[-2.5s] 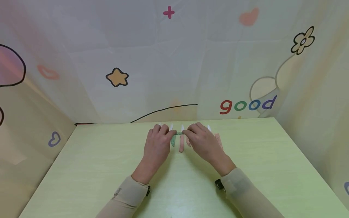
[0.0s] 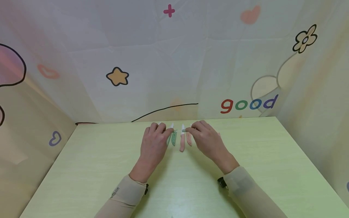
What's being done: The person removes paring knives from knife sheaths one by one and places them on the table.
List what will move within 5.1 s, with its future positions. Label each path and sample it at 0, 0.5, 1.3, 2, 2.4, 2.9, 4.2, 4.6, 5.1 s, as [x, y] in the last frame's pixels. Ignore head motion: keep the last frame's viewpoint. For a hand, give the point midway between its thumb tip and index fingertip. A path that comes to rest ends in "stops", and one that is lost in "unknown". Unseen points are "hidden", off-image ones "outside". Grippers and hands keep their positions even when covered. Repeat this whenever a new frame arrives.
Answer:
green-handled paring knife: [173, 131] [173, 130] [171, 129] [170, 129] [169, 128] [167, 127] [148, 130] [138, 129] [134, 125]
green knife sheath: [185, 130] [186, 130] [187, 129] [188, 128] [190, 127] [194, 124] [172, 136] [154, 133] [146, 129]
left hand: [170, 130] [170, 130] [168, 130] [167, 129] [166, 128] [166, 128] [151, 131] [141, 131] [137, 127]
right hand: [190, 131] [191, 131] [192, 130] [193, 130] [194, 128] [197, 126] [174, 133] [157, 129] [151, 124]

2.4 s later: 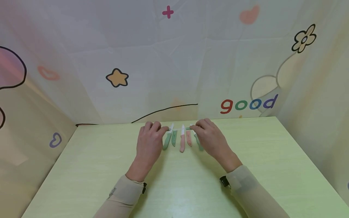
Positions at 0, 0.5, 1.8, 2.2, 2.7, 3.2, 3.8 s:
green-handled paring knife: [169, 129] [167, 128] [148, 130] [138, 130] [134, 126] [139, 129] [141, 132]
green knife sheath: [190, 128] [193, 125] [172, 137] [154, 133] [146, 130] [145, 136] [144, 139]
left hand: [166, 129] [165, 129] [151, 132] [141, 132] [137, 128] [140, 131] [142, 134]
right hand: [194, 129] [197, 126] [174, 133] [157, 130] [151, 124] [152, 131] [152, 130]

